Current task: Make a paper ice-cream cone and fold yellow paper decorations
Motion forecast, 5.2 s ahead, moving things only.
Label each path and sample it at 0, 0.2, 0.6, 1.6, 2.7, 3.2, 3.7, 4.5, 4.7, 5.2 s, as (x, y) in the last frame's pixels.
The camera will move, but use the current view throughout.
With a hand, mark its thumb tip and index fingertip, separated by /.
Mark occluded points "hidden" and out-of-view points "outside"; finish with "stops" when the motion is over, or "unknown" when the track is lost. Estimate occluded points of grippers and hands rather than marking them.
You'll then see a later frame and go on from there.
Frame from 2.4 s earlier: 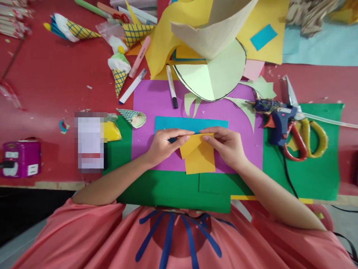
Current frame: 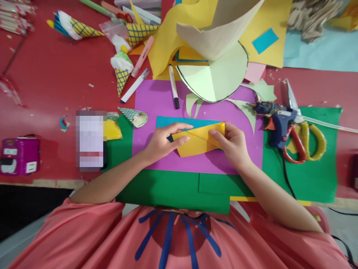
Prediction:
folded yellow paper: (199, 140) (197, 142) (197, 142) (196, 141) (194, 142) (198, 151) (199, 152) (196, 157) stops
left hand: (188, 138)/(191, 128) (187, 135)/(192, 131) (187, 135)/(191, 130) (186, 133)/(192, 130) (184, 133)/(189, 131) (190, 144)/(193, 136) (193, 140)/(193, 122) (195, 139)/(194, 138) stops
right hand: (210, 130)/(213, 135) (208, 132)/(213, 137) (207, 134)/(211, 136) (212, 129)/(212, 134) (213, 128)/(209, 133) (211, 130)/(211, 139) (205, 137)/(204, 133) (200, 138)/(199, 139) stops

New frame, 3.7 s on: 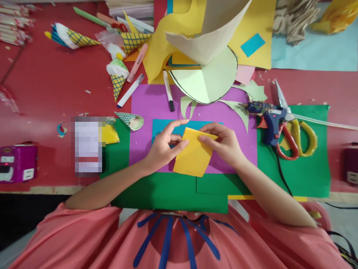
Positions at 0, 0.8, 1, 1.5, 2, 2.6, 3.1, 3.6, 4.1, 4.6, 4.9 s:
folded yellow paper: (194, 152) (192, 157) (192, 157) (191, 159) (194, 155) (192, 155) (190, 150) (187, 154) (192, 151) (196, 148) (188, 164)
left hand: (188, 141)/(187, 123) (190, 140)/(189, 139) (190, 139)/(190, 139) (190, 140)/(189, 141) (183, 132)/(183, 137) (183, 131)/(185, 134) (187, 139)/(185, 120) (188, 138)/(191, 123) (189, 145)/(192, 131) (189, 143)/(194, 134) (191, 158)/(195, 157)
right hand: (199, 137)/(199, 134) (194, 139)/(194, 140) (194, 139)/(193, 140) (194, 139)/(193, 142) (198, 136)/(199, 139) (196, 139)/(198, 145) (204, 132)/(205, 140) (202, 136)/(205, 146) (204, 134)/(209, 145) (210, 129)/(218, 143) (196, 143)/(206, 154)

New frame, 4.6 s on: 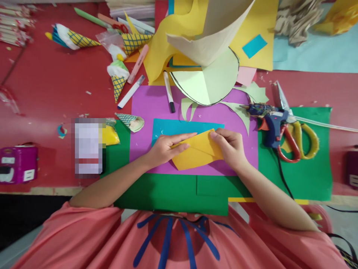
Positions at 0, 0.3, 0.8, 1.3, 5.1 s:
folded yellow paper: (197, 150) (188, 167) (188, 170) (191, 163) (182, 124)
scissors with red and yellow handles: (292, 129) (292, 129) (292, 129) (292, 129) (253, 169)
left hand: (189, 145)/(195, 136) (192, 160)/(195, 159) (194, 154)/(185, 160) (188, 142)/(178, 153) (175, 127)/(176, 120)
right hand: (210, 131)/(219, 146) (197, 146)/(206, 157) (193, 152)/(197, 160) (239, 142)/(237, 142) (239, 173)/(242, 159)

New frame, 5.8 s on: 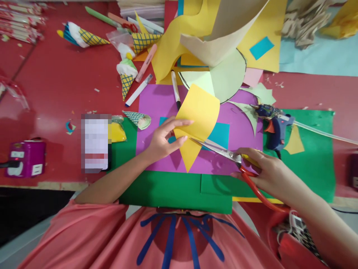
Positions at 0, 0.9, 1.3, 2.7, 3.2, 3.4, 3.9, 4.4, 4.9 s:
folded yellow paper: (194, 129) (196, 127) (197, 126) (199, 131) (199, 132) (199, 132) (198, 134) stops
scissors with red and yellow handles: (242, 162) (241, 162) (241, 160) (236, 159) (232, 158) (230, 158) (231, 158) (226, 157) (227, 158)
left hand: (186, 137)/(191, 122) (187, 139)/(192, 123) (188, 141)/(193, 121) (190, 144)/(197, 122) stops
right hand: (237, 169)/(232, 153) (235, 168)/(231, 154) (236, 167)/(233, 153) (229, 167)/(229, 151) (225, 164)/(225, 150) (224, 163)/(224, 151) stops

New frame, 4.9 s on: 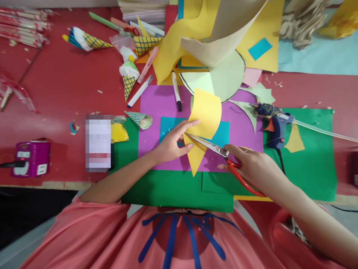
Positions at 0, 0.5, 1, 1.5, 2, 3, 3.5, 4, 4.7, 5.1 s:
folded yellow paper: (199, 136) (191, 143) (186, 140) (187, 143) (200, 130) (195, 138) (198, 139) (195, 134) (196, 129) (194, 129)
scissors with red and yellow handles: (228, 156) (254, 152) (261, 150) stops
left hand: (192, 145)/(200, 121) (188, 134)/(187, 110) (180, 131)/(185, 112) (181, 135)/(184, 126) (196, 142)/(195, 117) (199, 147)/(202, 121) (193, 141)/(199, 123) (195, 135)/(195, 121) (193, 134)/(198, 122) (190, 131)/(193, 118)
right hand: (224, 159)/(224, 148) (250, 158)/(252, 147) (285, 162)/(275, 168) (192, 145)/(191, 144) (203, 129)/(211, 134) (200, 138)/(199, 140) (205, 136)/(209, 137) (208, 127)/(210, 131) (202, 140)/(197, 141) (204, 140)/(199, 140)

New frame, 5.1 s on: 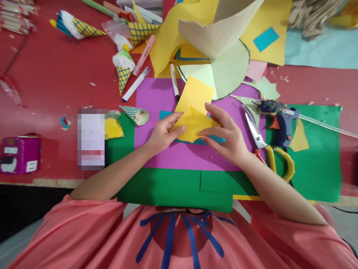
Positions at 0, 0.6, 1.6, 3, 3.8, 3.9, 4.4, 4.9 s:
folded yellow paper: (193, 125) (192, 129) (199, 133) (194, 131) (194, 131) (193, 132) (194, 133) (192, 138)
left hand: (189, 127)/(192, 113) (194, 136)/(193, 125) (196, 140)/(192, 126) (195, 136)/(192, 133) (196, 135)/(191, 133) (196, 134)/(190, 133) (194, 130)/(183, 136) (195, 137)/(186, 136)
right hand: (203, 137)/(198, 137) (199, 133)/(206, 139) (205, 126)/(209, 134) (202, 130)/(202, 133) (201, 130)/(202, 134) (201, 130)/(203, 135) (203, 129)/(206, 136) (202, 133)/(203, 141)

